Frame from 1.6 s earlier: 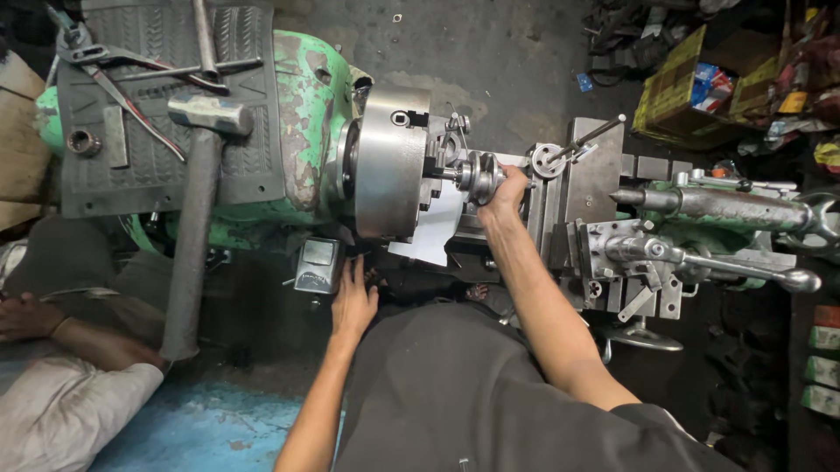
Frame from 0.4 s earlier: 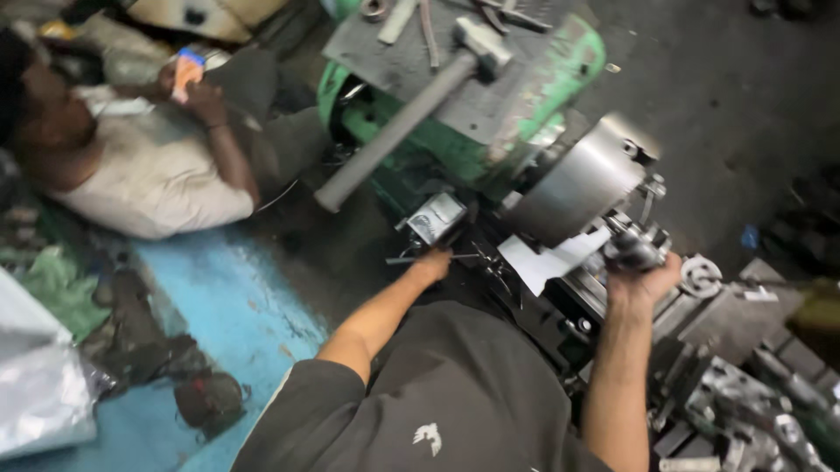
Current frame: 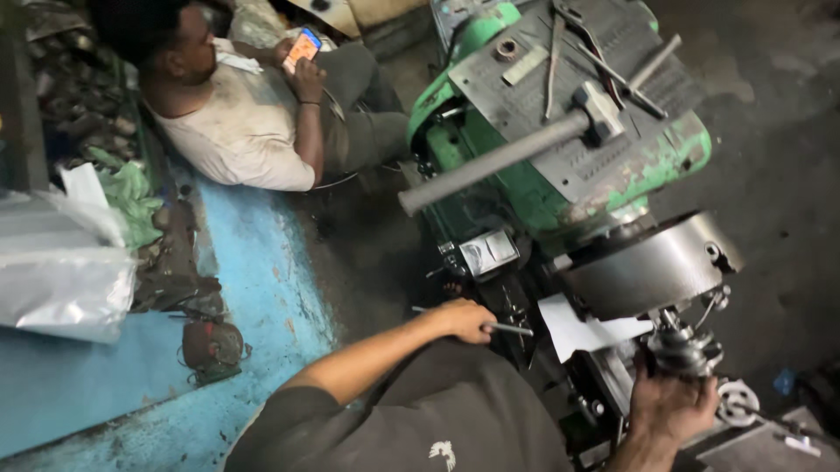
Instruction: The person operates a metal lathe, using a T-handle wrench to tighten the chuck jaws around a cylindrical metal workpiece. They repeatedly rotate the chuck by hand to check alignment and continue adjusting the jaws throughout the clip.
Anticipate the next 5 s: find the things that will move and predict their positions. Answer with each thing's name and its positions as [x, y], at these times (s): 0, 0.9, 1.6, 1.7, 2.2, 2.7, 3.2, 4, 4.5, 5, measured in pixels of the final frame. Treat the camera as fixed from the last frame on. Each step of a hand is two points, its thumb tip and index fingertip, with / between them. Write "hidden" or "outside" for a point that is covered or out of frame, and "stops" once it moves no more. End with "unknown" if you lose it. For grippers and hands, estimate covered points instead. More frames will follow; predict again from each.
T-handle chuck wrench: [475, 323] [566, 364] [535, 355] [524, 355] [480, 395] [508, 377] [570, 368] [614, 395] [557, 379] [522, 347]
left hand: [489, 343]/[486, 333] [584, 398]/[540, 380] [534, 382]/[530, 407] [512, 393]/[507, 413] [435, 442]/[413, 454] [477, 415]/[475, 439] [562, 410]/[555, 426] [590, 448]/[627, 426] [564, 381]/[589, 325] [517, 351]/[557, 321]
right hand: [717, 377]/[693, 346] [661, 347]/[644, 362] [532, 385]/[521, 385] [517, 386]/[505, 388] [484, 376]/[480, 380] [500, 361]/[496, 364] [539, 356]/[531, 357] [597, 398]/[588, 393] [561, 394]/[560, 402] [524, 360]/[521, 360]

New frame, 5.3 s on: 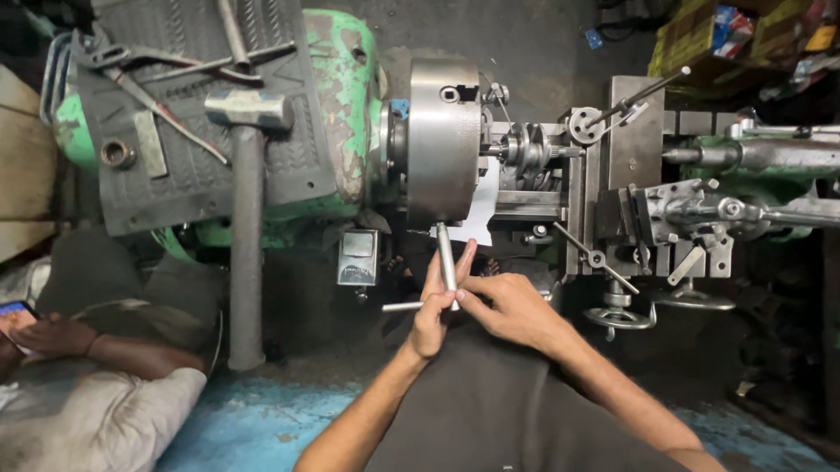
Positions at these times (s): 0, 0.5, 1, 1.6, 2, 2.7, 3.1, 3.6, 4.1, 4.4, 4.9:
T-handle chuck wrench: [450, 286] [436, 278] [446, 274] [433, 275] [433, 282] [434, 277] [422, 310] [517, 158] [475, 148] [415, 190] [410, 173]
left hand: [449, 295]/[450, 238] [447, 283]/[427, 226] [466, 292]/[419, 225] [393, 258]/[404, 288] [329, 258]/[354, 276] [328, 274]/[351, 275] [359, 209]/[370, 194] [422, 133]/[414, 133] [420, 190]/[413, 178] [420, 208]/[410, 193] [449, 179]/[392, 128]
right hand: [459, 297]/[456, 292] [435, 301]/[423, 280] [482, 285]/[480, 281] [456, 281]/[464, 272] [474, 285]/[470, 275] [423, 310]/[419, 282] [446, 322]/[429, 303] [511, 183]/[521, 170] [476, 181]/[485, 157] [439, 220]/[437, 193] [450, 229]/[433, 180]

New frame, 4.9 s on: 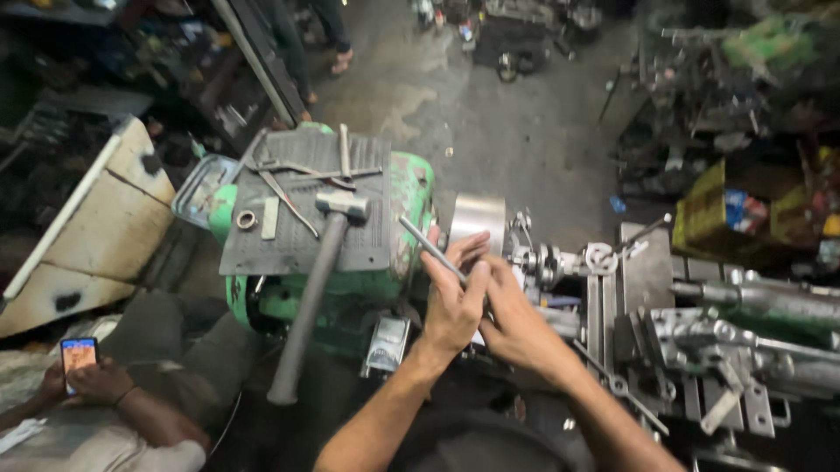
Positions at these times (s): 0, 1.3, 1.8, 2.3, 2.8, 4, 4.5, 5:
T-handle chuck wrench: [449, 265] [478, 286] [482, 292] [476, 325] [465, 365] [460, 356] [459, 358] [462, 351]
round steel lathe chuck: [478, 229] [478, 229] [478, 229] [480, 248] [471, 252] stops
left hand: [479, 272]/[441, 230] [463, 326]/[463, 273] [440, 317]/[478, 276] [473, 348]/[478, 306] [471, 413]/[461, 341] [476, 399]/[474, 401] [468, 380]/[466, 381] [463, 376]/[464, 384]
right hand: [477, 317]/[467, 273] [495, 291]/[484, 244] [488, 305]/[519, 260] [488, 332]/[502, 308] [489, 394]/[489, 373] [488, 373]/[497, 363] [485, 421]/[495, 398] [482, 399]/[495, 396]

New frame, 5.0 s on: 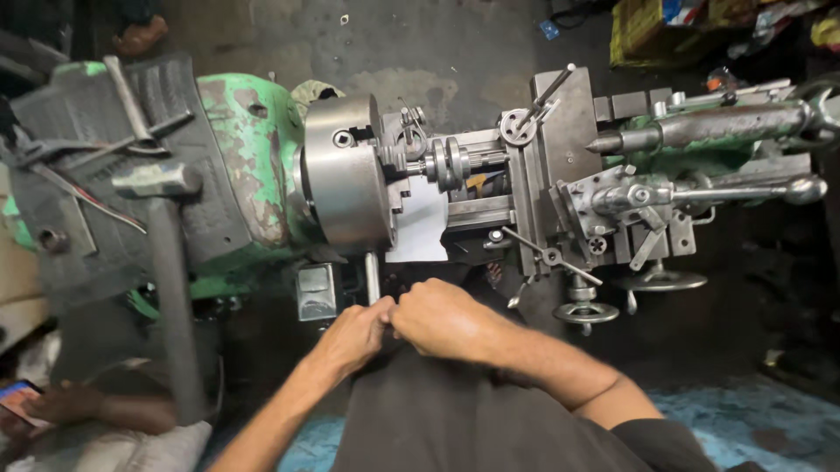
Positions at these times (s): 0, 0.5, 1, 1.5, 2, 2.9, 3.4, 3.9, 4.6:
T-handle chuck wrench: [374, 288] [378, 307] [404, 322] [443, 303] [451, 302] [463, 313] [461, 309] [466, 314] [476, 320]
left hand: [382, 311]/[387, 317] [393, 349]/[390, 340] [347, 316]/[334, 308] [308, 289]/[290, 290] [340, 299]/[300, 276] [323, 96]/[320, 84] [362, 256]/[336, 237] [335, 236]/[305, 213] [355, 207]/[315, 183]
right hand: [403, 332]/[417, 323] [401, 349]/[385, 326] [414, 335]/[414, 315] [441, 318]/[447, 314] [445, 316]/[451, 316] [457, 326]/[463, 323] [456, 321]/[462, 318] [461, 326]/[468, 322] [473, 331]/[476, 326]

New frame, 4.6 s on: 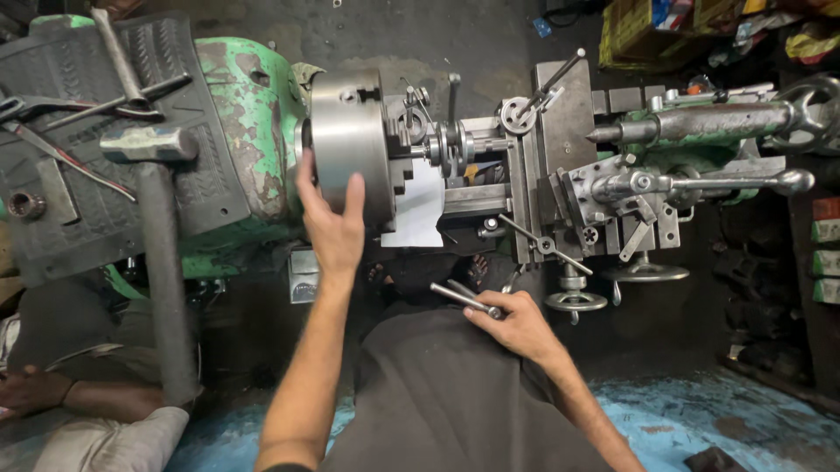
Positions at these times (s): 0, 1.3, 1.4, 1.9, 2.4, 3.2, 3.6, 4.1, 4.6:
T-handle chuck wrench: [472, 303] [306, 115] [316, 115] [354, 114] [374, 89] [330, 121] [326, 124] [374, 302] [335, 222]
left hand: [358, 182]/[317, 157] [351, 186]/[327, 147] [356, 168]/[345, 125] [352, 119]/[340, 98] [375, 106]/[339, 85] [360, 89]/[295, 43] [333, 83]/[297, 69] [344, 303]/[369, 298] [328, 223]/[350, 215]
right hand: [469, 313]/[472, 308] [348, 162]/[341, 111] [371, 162]/[358, 110] [371, 147]/[386, 134] [508, 58]/[507, 19] [608, 128]/[623, 107] [600, 132]/[607, 120] [606, 126]/[611, 122] [595, 133]/[604, 124]

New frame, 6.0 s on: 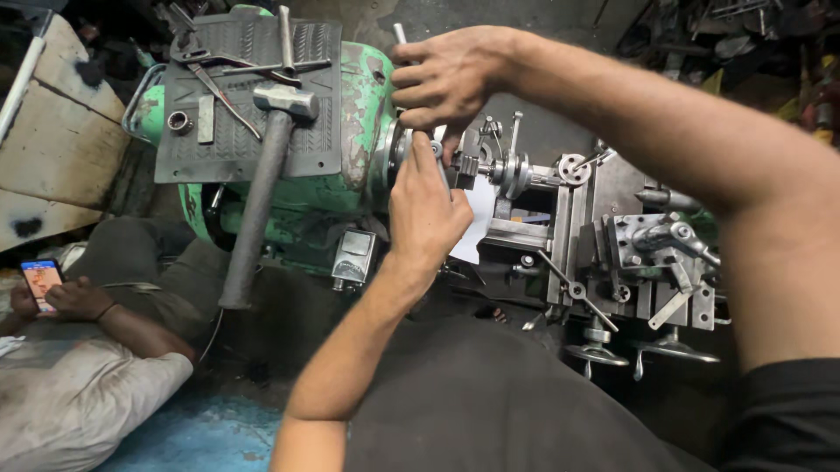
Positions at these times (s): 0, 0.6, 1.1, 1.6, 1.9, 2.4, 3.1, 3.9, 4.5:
T-handle chuck wrench: [430, 144] [436, 161] [428, 182] [412, 256] [412, 259] [413, 264] [434, 309] [450, 308] [477, 317]
left hand: [447, 190]/[420, 129] [426, 187]/[427, 149] [409, 160]/[380, 177] [340, 227]/[352, 254] [353, 221]/[350, 242] [409, 230]/[371, 243] [365, 270]/[337, 255] [402, 274]/[396, 259] [467, 285]/[466, 294]
right hand: [448, 162]/[419, 108] [467, 131]/[496, 123] [495, 165]/[508, 201] [439, 287]/[444, 277] [448, 304]/[441, 291] [422, 314]/[417, 291] [444, 317]/[439, 302] [459, 319]/[455, 305] [486, 329]/[486, 313]

